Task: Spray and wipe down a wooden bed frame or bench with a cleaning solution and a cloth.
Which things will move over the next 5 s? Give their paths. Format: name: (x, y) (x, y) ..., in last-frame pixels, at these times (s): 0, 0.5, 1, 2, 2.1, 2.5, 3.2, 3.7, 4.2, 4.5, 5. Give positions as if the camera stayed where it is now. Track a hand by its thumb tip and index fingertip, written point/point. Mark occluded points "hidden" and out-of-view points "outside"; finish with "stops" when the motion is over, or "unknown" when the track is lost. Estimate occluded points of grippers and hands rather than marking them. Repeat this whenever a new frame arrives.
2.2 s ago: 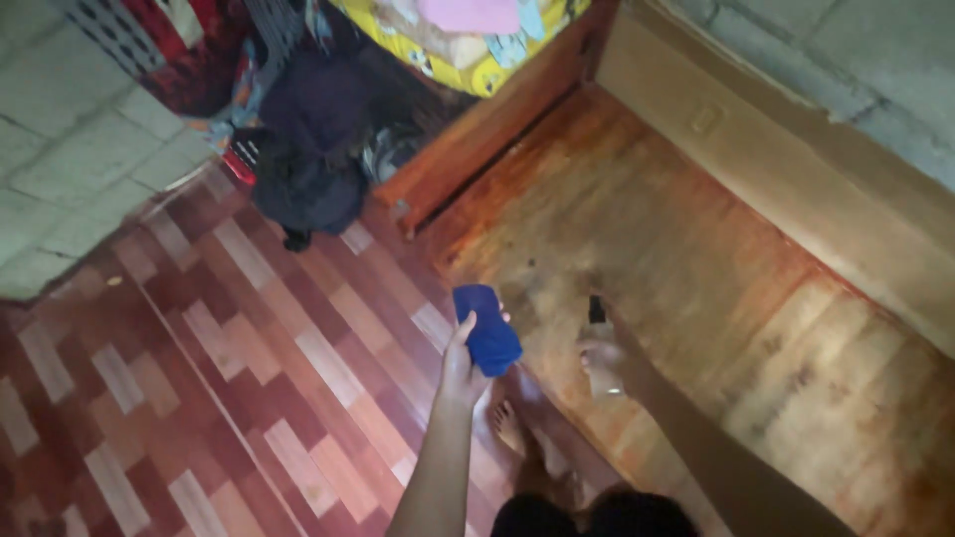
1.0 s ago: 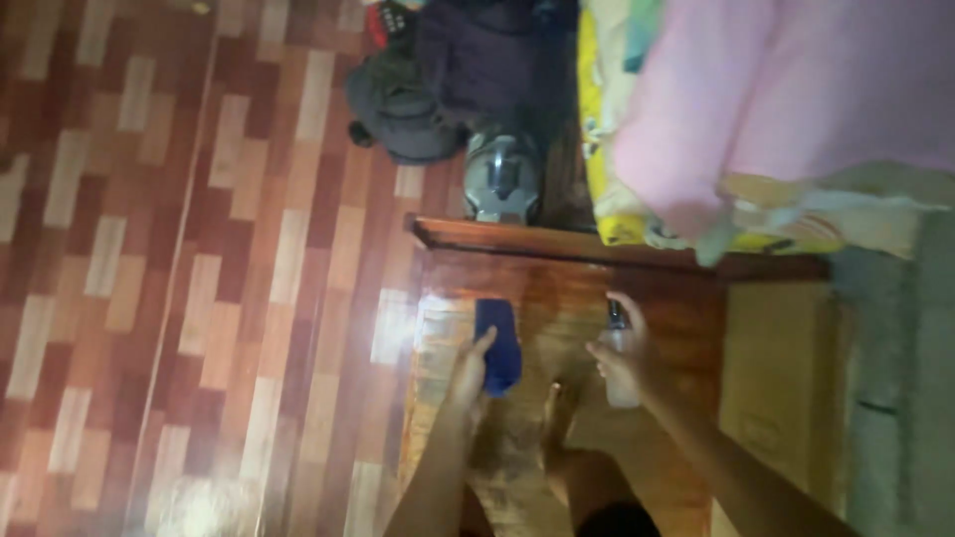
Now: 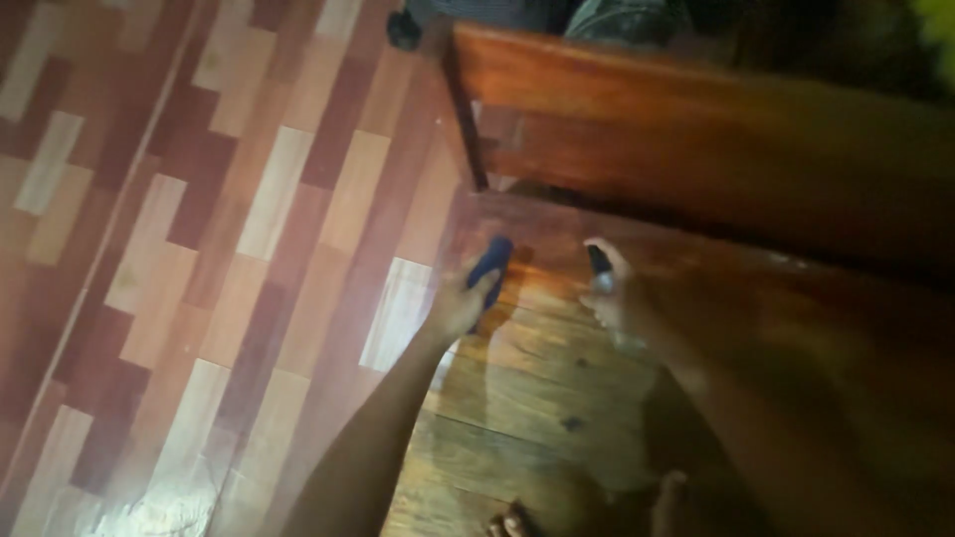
folded blue cloth: (489, 276) (489, 321) (521, 348) (627, 329) (644, 317) (663, 311) (663, 336) (664, 330) (679, 319) (659, 336) (665, 327)
clear spray bottle with black nozzle: (615, 301) (597, 339) (663, 398) (723, 391) (724, 384) (752, 386) (742, 389) (751, 388) (748, 392) (755, 392) (738, 399)
left hand: (495, 274)/(495, 259) (496, 314)/(494, 304) (520, 337)/(502, 302) (631, 338)/(627, 304) (640, 331)/(642, 293) (663, 326)/(644, 288) (651, 329)/(644, 316) (664, 325)/(644, 315) (684, 324)/(672, 304) (645, 327)/(640, 301) (694, 349)/(685, 308)
right hand: (584, 299)/(589, 247) (558, 342)/(564, 284) (635, 381)/(666, 326) (705, 373)/(746, 336) (709, 366)/(751, 330) (733, 368)/(768, 325) (722, 374)/(752, 325) (733, 370)/(768, 324) (731, 374)/(762, 328) (738, 373)/(769, 328) (715, 380)/(747, 334)

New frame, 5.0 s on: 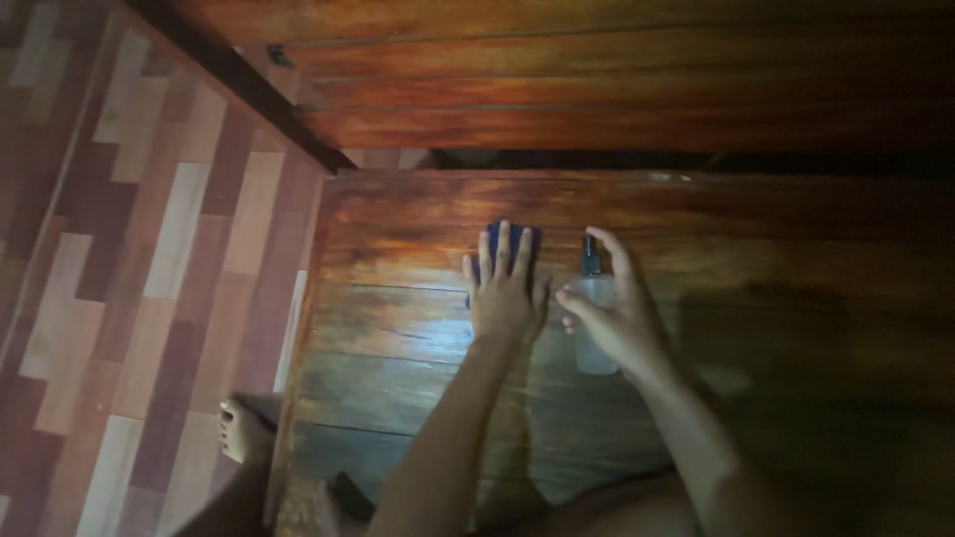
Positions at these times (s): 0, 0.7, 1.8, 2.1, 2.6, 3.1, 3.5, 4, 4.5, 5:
folded blue cloth: (510, 251) (444, 320) (397, 338) (391, 340) (394, 339) (400, 334) (412, 339) (412, 333) (442, 258) (461, 225)
clear spray bottle with black nozzle: (595, 312) (536, 354) (471, 369) (464, 362) (459, 365) (456, 359) (473, 377) (528, 351) (531, 316) (533, 333)
left hand: (548, 267)/(529, 222) (401, 305)/(450, 290) (332, 333)/(387, 304) (328, 332)/(382, 302) (336, 329)/(386, 302) (349, 330)/(391, 305) (360, 325)/(401, 303) (386, 323)/(411, 304) (440, 276)/(430, 229) (472, 256)/(469, 213)
right hand: (562, 294)/(592, 229) (493, 346)/(513, 272) (456, 370)/(430, 309) (446, 372)/(426, 309) (445, 377)/(430, 314) (443, 367)/(428, 304) (451, 375)/(439, 311) (492, 335)/(509, 266) (507, 293)/(531, 240) (505, 312)/(526, 257)

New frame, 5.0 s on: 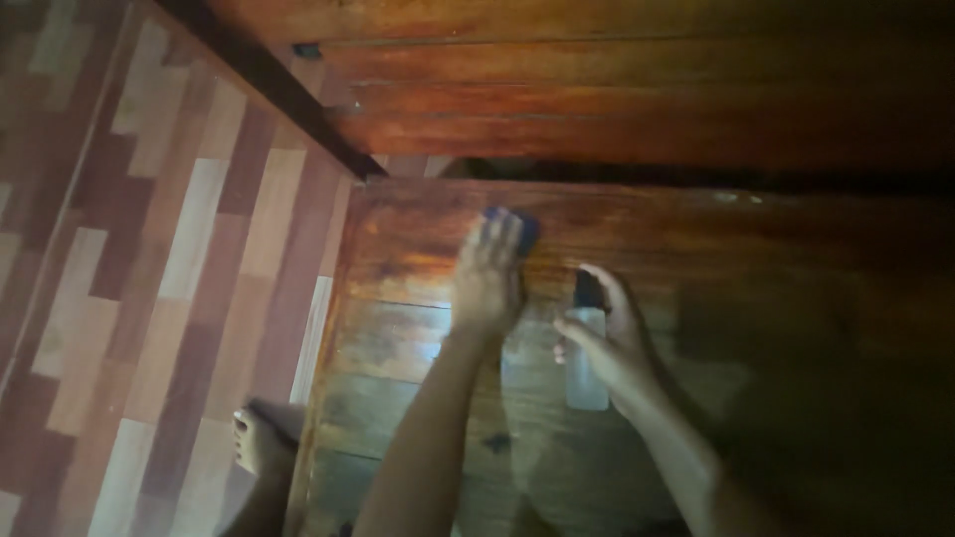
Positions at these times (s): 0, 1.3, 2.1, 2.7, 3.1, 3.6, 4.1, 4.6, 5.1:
folded blue cloth: (510, 233) (518, 198) (382, 203) (384, 188) (318, 209) (336, 202) (469, 219) (483, 193) (374, 192)
clear spray bottle with black nozzle: (586, 348) (577, 338) (571, 355) (552, 354) (531, 349) (517, 355) (538, 347) (558, 327) (558, 324)
left hand: (520, 264)/(519, 221) (550, 229)/(536, 179) (419, 228)/(402, 182) (409, 212)/(390, 171) (339, 217)/(314, 188) (363, 219)/(343, 186) (482, 255)/(480, 205) (498, 228)/(500, 181) (393, 214)/(374, 169)
right hand: (559, 324)/(580, 269) (559, 306)/(591, 259) (544, 333)/(568, 278) (528, 331)/(558, 275) (502, 328)/(527, 272) (487, 335)/(513, 277) (510, 328)/(536, 272) (531, 307)/(570, 251) (530, 301)/(570, 248)

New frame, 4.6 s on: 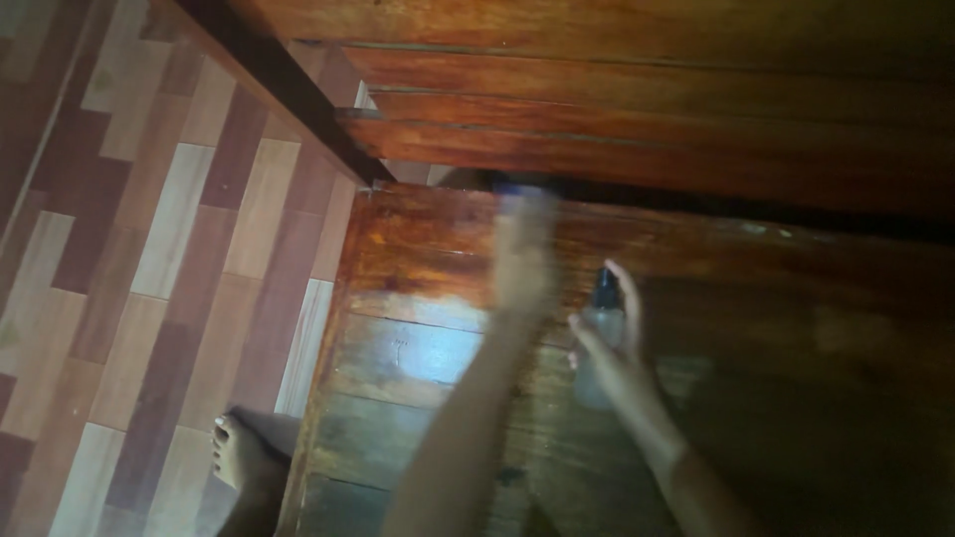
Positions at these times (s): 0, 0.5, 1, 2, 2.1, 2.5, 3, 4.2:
folded blue cloth: (524, 203) (407, 197) (479, 207) (423, 203) (462, 205) (590, 230) (721, 231) (714, 208)
clear spray bottle with black nozzle: (600, 346) (601, 343) (592, 352) (617, 343) (629, 339) (729, 370) (784, 321) (843, 305)
left hand: (537, 239)/(542, 191) (426, 221)/(408, 173) (482, 232)/(488, 196) (440, 231)/(425, 190) (475, 226)/(496, 195) (590, 263)/(606, 217) (703, 283)/(733, 221) (720, 236)/(736, 192)
right hand: (572, 324)/(613, 266) (573, 318)/(614, 263) (561, 328)/(594, 274) (588, 319)/(621, 263) (602, 314)/(637, 258) (693, 350)/(740, 279) (752, 297)/(824, 239) (810, 282)/(904, 231)

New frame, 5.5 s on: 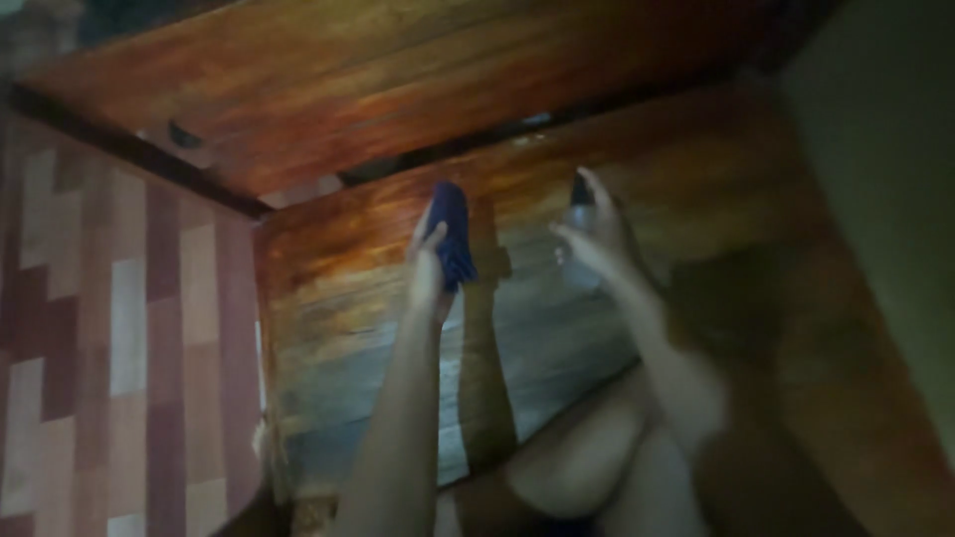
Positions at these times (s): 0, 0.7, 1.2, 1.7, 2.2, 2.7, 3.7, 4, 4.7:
folded blue cloth: (451, 236) (516, 157) (536, 152) (600, 143) (472, 169) (668, 121) (758, 116) (704, 92) (628, 125)
clear spray bottle with black nozzle: (583, 239) (648, 230) (674, 226) (652, 232) (622, 219) (702, 212) (763, 214) (771, 212) (736, 200)
left hand: (446, 228)/(444, 205) (536, 172)/(526, 139) (547, 171)/(542, 137) (603, 175)/(619, 134) (493, 180)/(482, 153) (667, 150)/(689, 106) (766, 141)/(782, 107) (703, 121)/(715, 77) (632, 149)/(640, 117)
right hand: (555, 229)/(579, 170) (624, 217)/(664, 167) (648, 214)/(688, 162) (629, 219)/(663, 169) (597, 221)/(623, 166) (676, 202)/(724, 153) (745, 188)/(823, 152) (753, 187)/(827, 151) (704, 188)/(760, 139)

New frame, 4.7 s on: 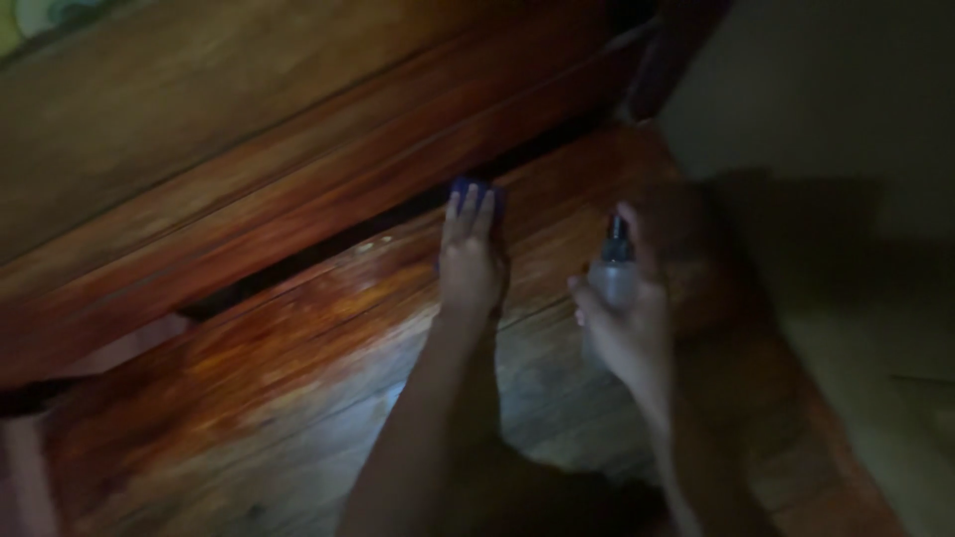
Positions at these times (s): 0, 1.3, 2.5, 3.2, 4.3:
folded blue cloth: (475, 203) (460, 210) (284, 306) (339, 286) (235, 325)
clear spray bottle with black nozzle: (612, 292) (536, 307) (379, 392) (391, 377) (401, 398)
left hand: (487, 230)/(485, 192) (472, 255)/(483, 209) (314, 325)/(297, 283) (364, 313)/(353, 263) (267, 335)/(239, 305)
right hand: (571, 283)/(621, 209) (502, 303)/(533, 224) (357, 408)/(352, 332) (365, 398)/(370, 314) (387, 411)/(374, 345)

